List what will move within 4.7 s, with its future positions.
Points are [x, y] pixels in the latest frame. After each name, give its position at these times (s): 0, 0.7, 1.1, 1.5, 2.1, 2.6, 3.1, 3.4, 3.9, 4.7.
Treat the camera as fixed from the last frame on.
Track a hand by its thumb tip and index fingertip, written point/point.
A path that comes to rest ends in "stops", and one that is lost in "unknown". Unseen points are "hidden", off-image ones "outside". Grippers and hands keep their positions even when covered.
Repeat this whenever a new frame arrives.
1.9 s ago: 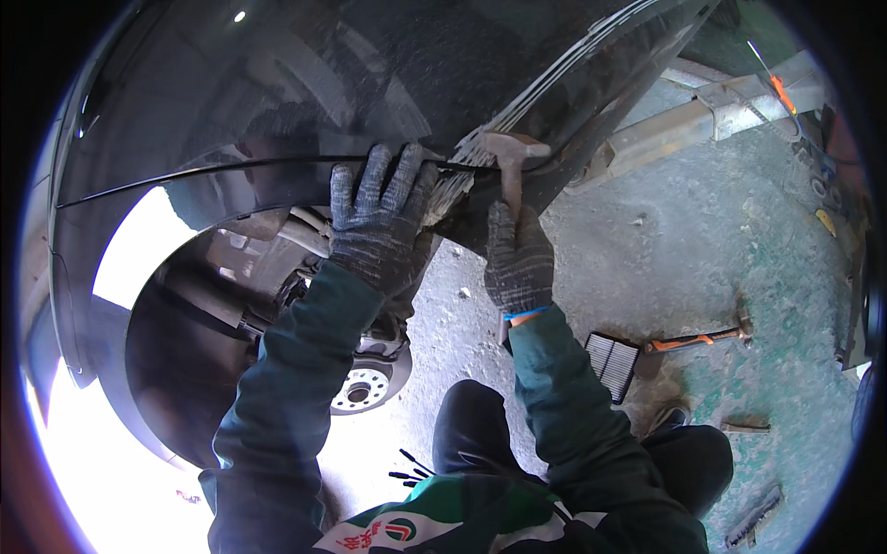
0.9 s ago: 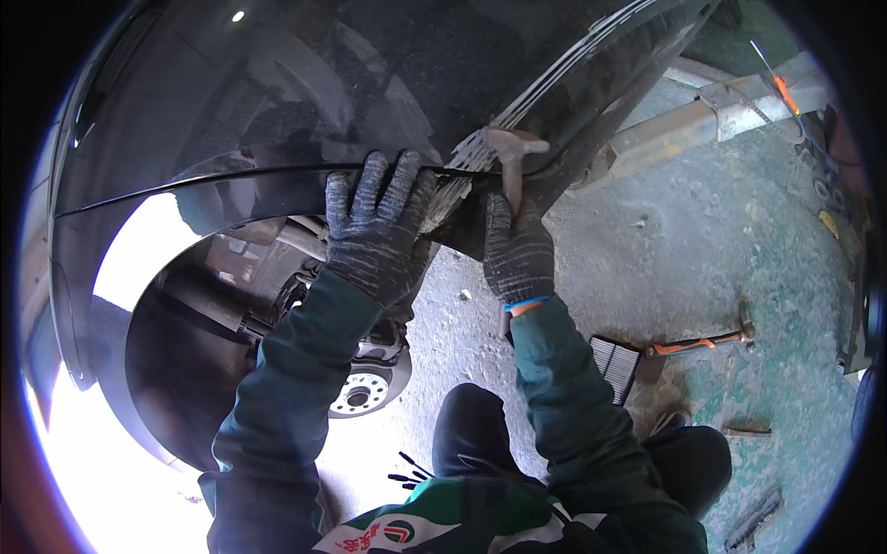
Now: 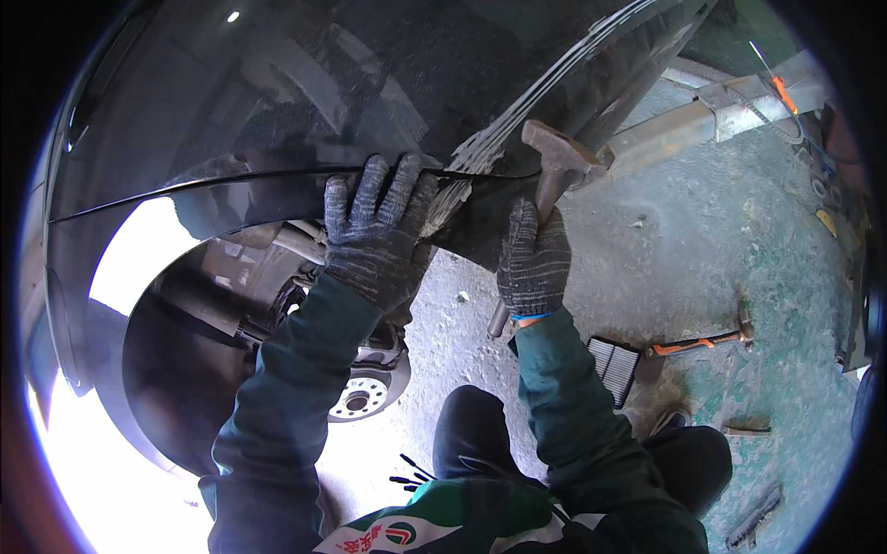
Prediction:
rusty body hammer with brown handle: [545, 198] [541, 204] [515, 221] [578, 237] [582, 222] [672, 414] [656, 397] [674, 390] [680, 409] [692, 401]
left hand: [423, 248]/[427, 182] [417, 250]/[431, 183] [420, 248]/[430, 184] [425, 250]/[435, 187] [451, 260]/[458, 195] [516, 289]/[506, 240] [466, 247]/[451, 231] [490, 216]/[489, 219] [494, 229]/[484, 214] [494, 229]/[484, 222]
right hand: [513, 200]/[518, 204] [508, 208]/[522, 218] [492, 234]/[508, 241] [534, 248]/[530, 238] [565, 235]/[564, 243] [669, 371]/[670, 378] [652, 409]/[656, 415] [661, 413]/[665, 418] [671, 432]/[674, 437] [691, 424]/[695, 428]

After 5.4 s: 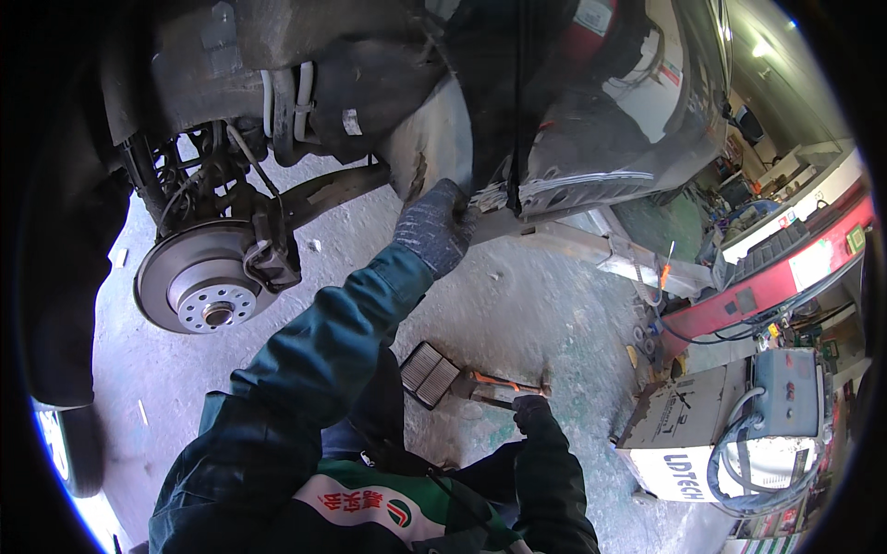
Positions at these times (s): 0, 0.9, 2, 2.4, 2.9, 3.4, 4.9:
rusty body hammer with brown handle: [496, 403] [533, 352] [517, 361] [531, 364] hidden hidden hidden
left hand: [467, 212]/[456, 204] [440, 198]/[426, 193] [439, 200]/[429, 172] [442, 195]/[432, 160] [447, 201]/[435, 166] [443, 202]/[434, 173] [498, 236]/[491, 202]
right hand: [514, 379]/[514, 387] [529, 354]/[526, 354] [512, 348]/[512, 352] [545, 359]/[550, 363] [554, 178]/[537, 196] [538, 181]/[522, 196] [519, 265]/[511, 271]

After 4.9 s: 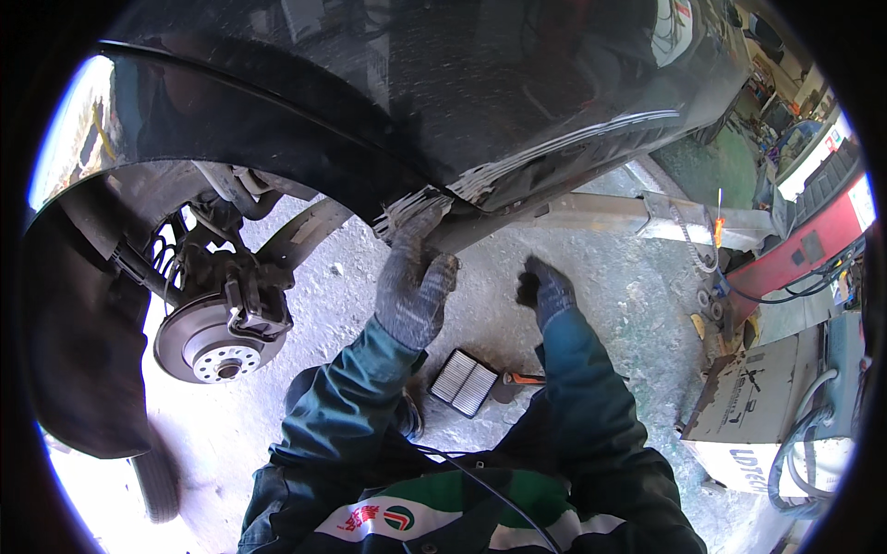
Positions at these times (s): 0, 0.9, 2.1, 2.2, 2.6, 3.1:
rusty body hammer with brown handle: hidden [588, 368] [567, 373] [568, 372] [559, 347] [524, 341]
left hand: [445, 263]/[434, 221] [445, 244]/[447, 192] [460, 265]/[457, 211] [466, 258]/[464, 213] [481, 254]/[486, 222] [500, 326]/[499, 339]
right hand: [531, 261]/[525, 269] [579, 406]/[598, 393] [581, 387]/[587, 383] [576, 387]/[583, 382] [566, 361]/[572, 361] [516, 382]/[525, 363]

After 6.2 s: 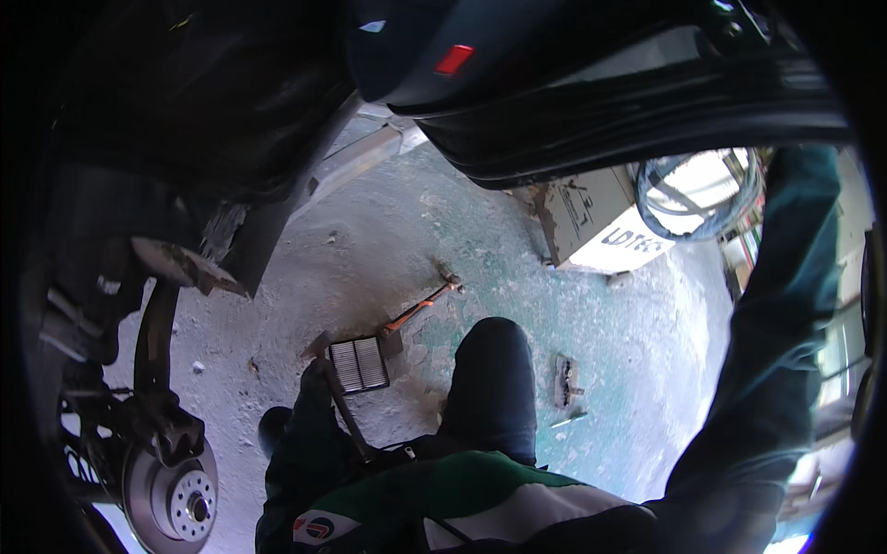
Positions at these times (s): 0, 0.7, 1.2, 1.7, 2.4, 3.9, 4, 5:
rusty body hammer with brown handle: [337, 391] [404, 309] [352, 315] [367, 307] [441, 262] [497, 237] [495, 238] [502, 248]
black car door with scraped paint: [568, 76] [472, 38] [504, 70] [518, 64] [516, 37] stops
left hand: [325, 342]/[336, 347] [425, 262]/[435, 259] [339, 276]/[350, 269] [362, 272]/[364, 258] [436, 250]/[438, 251] [509, 239]/[512, 246] [506, 238]/[509, 243] [531, 268]/[524, 277]

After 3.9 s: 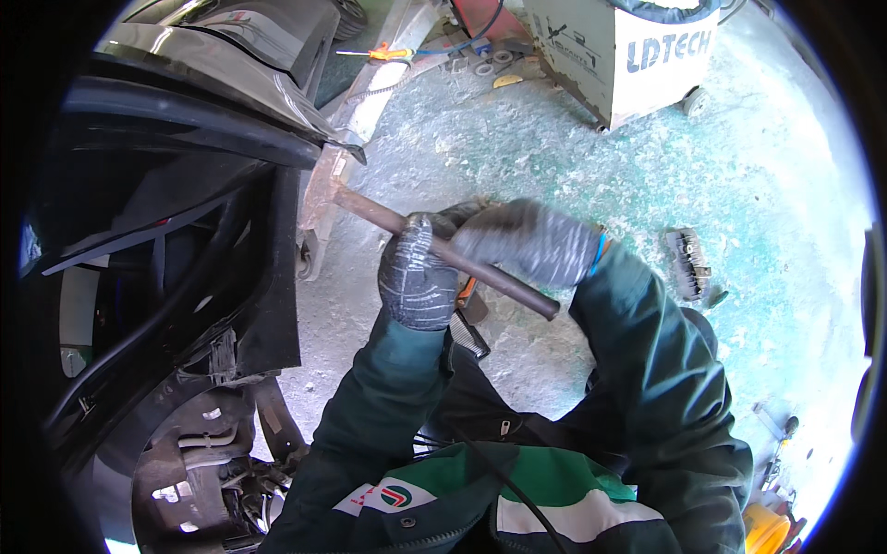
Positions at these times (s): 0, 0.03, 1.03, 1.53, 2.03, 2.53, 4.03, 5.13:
rusty body hammer with brown handle: [409, 229] [409, 230] [393, 258] [430, 244] [470, 284] [473, 323] [427, 228] [425, 250]
ball-peen hammer with orange and black handle: [467, 289] [467, 289] [467, 289] [466, 229] [457, 335] [489, 330] [400, 299] [415, 328]
left hand: [417, 225]/[447, 214] [415, 225]/[439, 215] [443, 252]/[455, 260] [457, 241]/[440, 223] [494, 286]/[499, 285] [479, 340]/[498, 346] [416, 345]/[394, 329] [419, 346]/[427, 351]
right hand: [460, 243]/[453, 230] [483, 218]/[474, 218] [473, 291]/[474, 281] [492, 277]/[486, 271] [501, 376]/[498, 362] [495, 400]/[483, 384] [461, 278]/[476, 283] [466, 289]/[482, 299]

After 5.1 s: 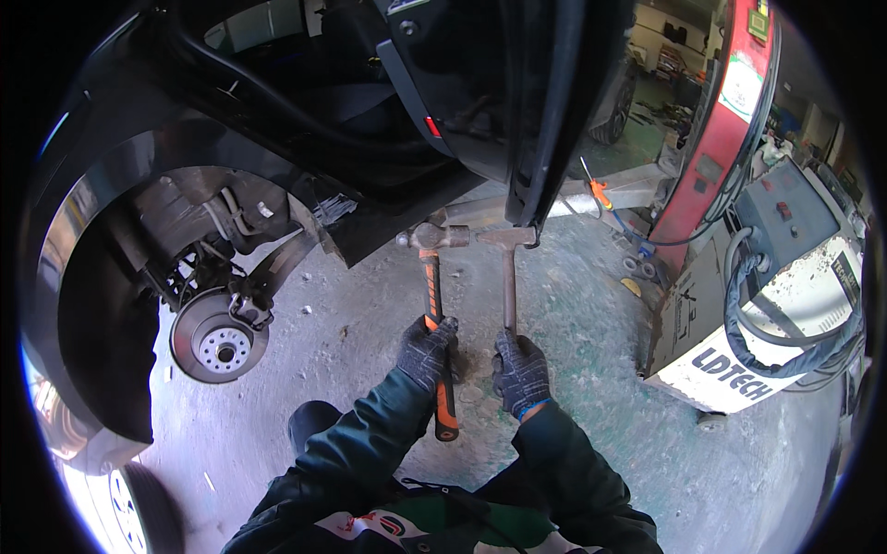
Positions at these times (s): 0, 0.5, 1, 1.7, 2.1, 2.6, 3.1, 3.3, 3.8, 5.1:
ball-peen hammer with orange and black handle: [437, 321] [448, 324] [351, 333] [430, 333] [427, 337] [442, 333] [439, 338] [460, 342] [360, 358] [366, 350]
left hand: [453, 324]/[451, 331] [467, 326]/[468, 332] [372, 314]/[375, 325] [449, 331]/[447, 338] [436, 334]/[436, 344] [456, 335]/[459, 334] [456, 342]/[456, 347] [476, 341]/[478, 343] [386, 330]/[390, 345] [367, 340]/[373, 355]
right hand: [501, 333]/[499, 347] [499, 330]/[494, 347] [504, 333]/[500, 345] [508, 339]/[504, 351] [511, 340]/[505, 353] [520, 338]/[510, 354] [511, 338]/[504, 353] [517, 339]/[509, 352] [520, 338]/[511, 351] [523, 342]/[516, 356]

